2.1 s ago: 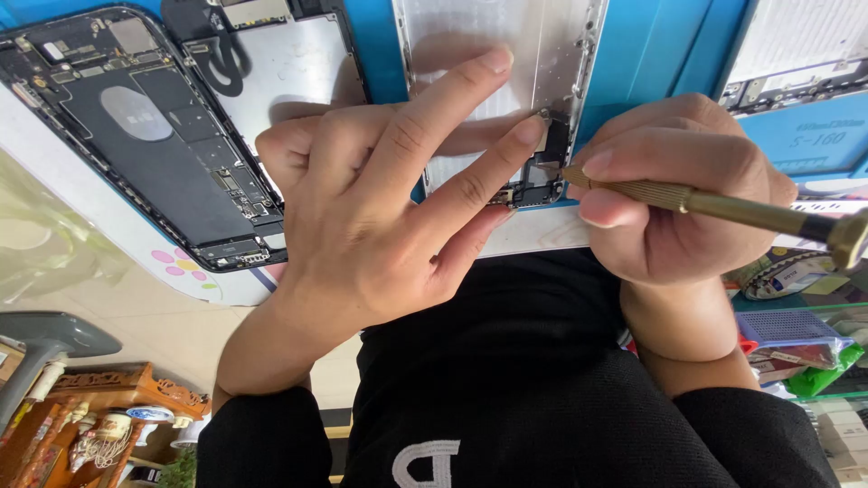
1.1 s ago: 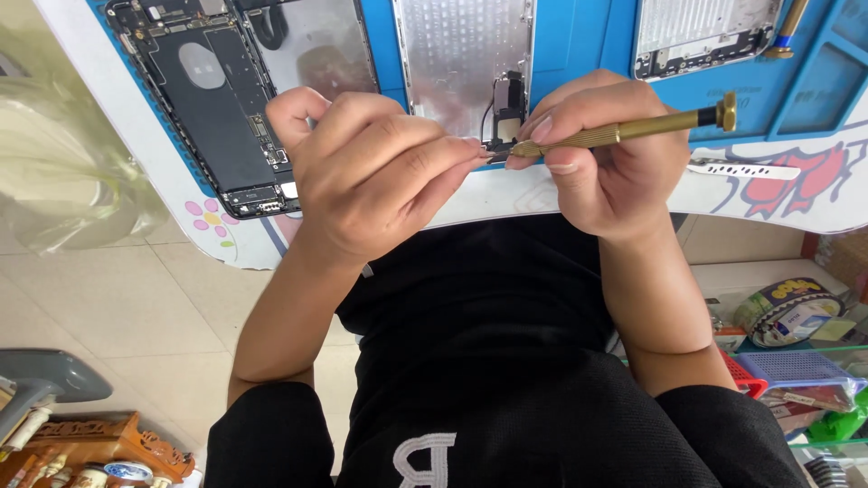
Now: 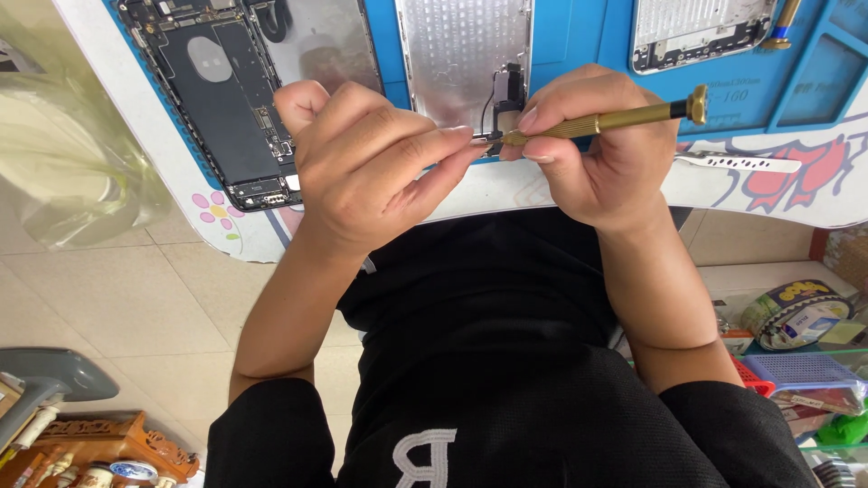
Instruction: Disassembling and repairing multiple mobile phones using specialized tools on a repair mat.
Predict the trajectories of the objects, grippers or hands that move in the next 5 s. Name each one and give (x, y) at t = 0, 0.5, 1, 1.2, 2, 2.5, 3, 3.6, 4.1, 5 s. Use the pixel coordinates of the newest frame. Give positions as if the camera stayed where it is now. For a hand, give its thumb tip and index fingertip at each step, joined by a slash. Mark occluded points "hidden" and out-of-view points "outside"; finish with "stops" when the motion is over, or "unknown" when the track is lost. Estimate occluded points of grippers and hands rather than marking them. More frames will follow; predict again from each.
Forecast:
brass screwdriver with black band: (594, 125) (593, 120) (632, 104) (627, 89) (623, 93) (620, 98) (615, 107) (606, 117) (608, 112) (625, 87)
left hand: (470, 142)/(456, 140) (471, 141)/(464, 139) (465, 143)/(468, 123) (427, 138)/(475, 55) (440, 128)/(504, 70) (427, 132)/(505, 64) (427, 131)/(507, 63) (436, 136)/(505, 57) (436, 131)/(505, 57) (435, 146)/(506, 63)
right hand: (521, 143)/(542, 113) (520, 134)/(544, 107) (561, 113)/(573, 89) (563, 95)/(574, 79) (544, 89)/(574, 81) (545, 90)/(571, 84) (542, 90)/(566, 83) (522, 109)/(562, 90) (520, 125)/(562, 85) (551, 97)/(581, 69)

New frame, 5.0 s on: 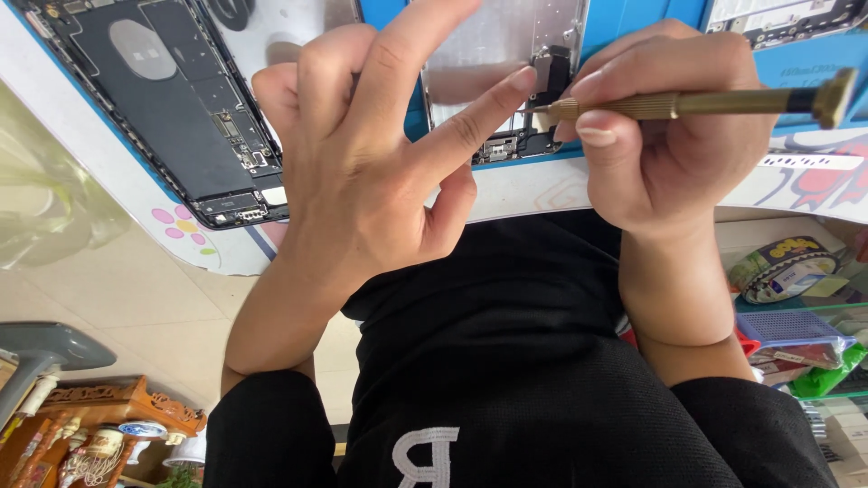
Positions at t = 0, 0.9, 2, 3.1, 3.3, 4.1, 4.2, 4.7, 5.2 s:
brass screwdriver with black band: (678, 104) (650, 141) (640, 155) (649, 145) (647, 147) (686, 141) (736, 120) (745, 74) (740, 81)
left hand: (438, 160)/(530, 70) (474, 141)/(472, 142) (476, 140)/(479, 150) (483, 141)/(485, 145) (482, 143)/(488, 148) (504, 152)/(500, 114) (475, 154)/(508, 83) (453, 132)/(513, 67) (439, 12)/outside
right hand: (584, 114)/(621, 75) (571, 138)/(587, 111) (548, 156)/(573, 130) (566, 142)/(587, 121) (564, 145)/(585, 124) (602, 148)/(610, 109) (646, 135)/(650, 89) (655, 79)/(657, 72) (640, 90)/(648, 73)

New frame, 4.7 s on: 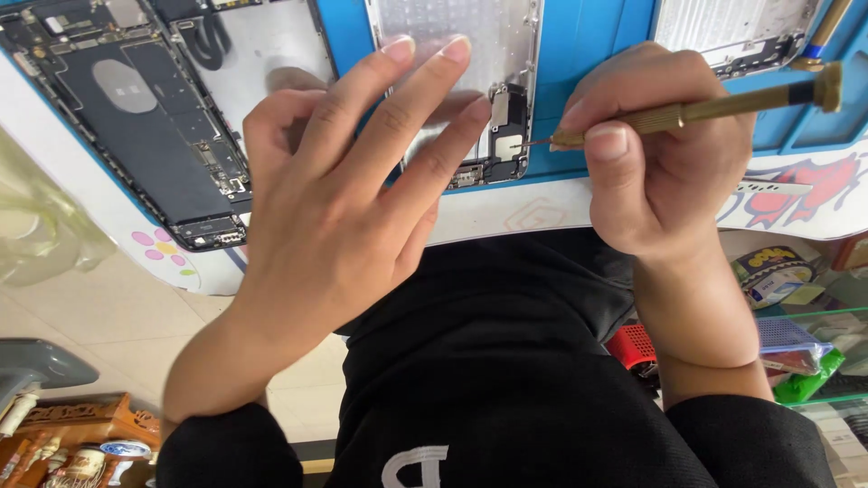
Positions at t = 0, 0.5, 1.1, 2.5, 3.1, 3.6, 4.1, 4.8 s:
brass screwdriver with black band: (678, 117) (675, 121) (673, 147) (613, 175) (607, 187) (560, 234) (498, 175) (471, 186)
left hand: (419, 170)/(469, 113) (395, 70)/(471, 12) (420, 0)/outside (479, 30)/outside (463, 14)/outside (452, 28)/outside unknown
right hand: (598, 122)/(604, 112) (585, 132)/(597, 112) (565, 160)/(595, 114) (508, 181)/(563, 127) (499, 186)/(561, 137) (486, 190)/(512, 167) (510, 193)/(546, 193) (479, 209)/(545, 199)

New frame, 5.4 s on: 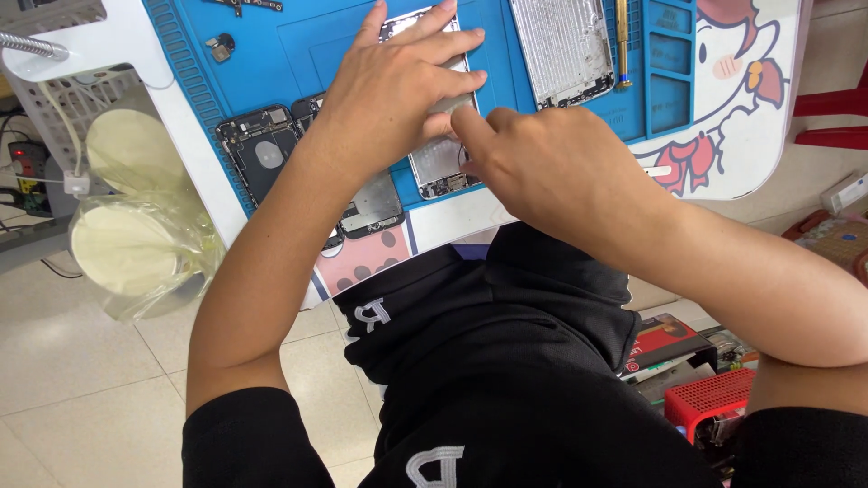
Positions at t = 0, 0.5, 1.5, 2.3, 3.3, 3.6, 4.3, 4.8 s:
brass screwdriver with black band: (488, 151) (491, 150) (553, 177) (541, 130) (503, 125) stops
brass screwdriver with blue band: (621, 27) (621, 27) (621, 27) (621, 27) (621, 27) (617, 21) (735, 81) (614, 257)
left hand: (461, 138)/(482, 89) (463, 142)/(486, 86) (497, 187)/(477, 143) (490, 211)/(496, 192) (477, 193)/(477, 160) (477, 192)/(473, 158) (479, 210)/(482, 189) (572, 259)/(580, 247)
right hand: (475, 165)/(499, 141) (498, 163)/(524, 146) (574, 192)/(569, 178) (548, 162)/(545, 153) (613, 110)/(621, 87) (608, 79)/(630, 65) (758, 115)/(705, 123) (630, 241)/(605, 223)

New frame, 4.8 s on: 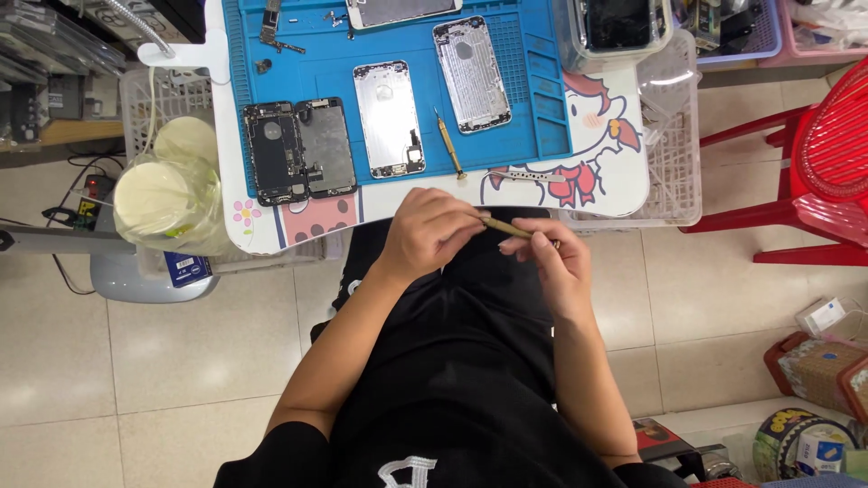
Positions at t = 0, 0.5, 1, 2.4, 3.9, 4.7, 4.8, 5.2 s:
brass screwdriver with blue band: (513, 230) (529, 216) (511, 4) outside (502, 15) (483, 15) (486, 15) outside
left hand: (481, 230)/(480, 212) (500, 215)/(492, 207) (476, 115)/(473, 66) (473, 90)/(452, 19) (472, 101)/(458, 35) stops
right hand: (538, 235)/(520, 222) (547, 229)/(538, 221) (509, 11)/(500, 19) outside/(493, 10) (488, 36)/(490, 37) (471, 50)/(473, 26) (474, 50)/(472, 21) (490, 34)/outside

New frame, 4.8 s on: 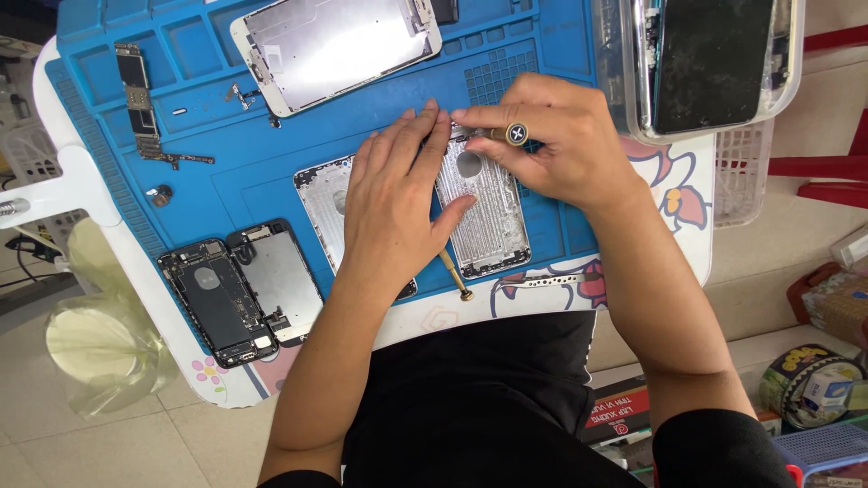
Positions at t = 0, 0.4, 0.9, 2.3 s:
brass screwdriver with blue band: (488, 133) (502, 121) (525, 119) hidden
right hand: (469, 152)/(463, 116) (493, 139)/(487, 95) (512, 117)/(503, 90) (476, 110)/(481, 99)

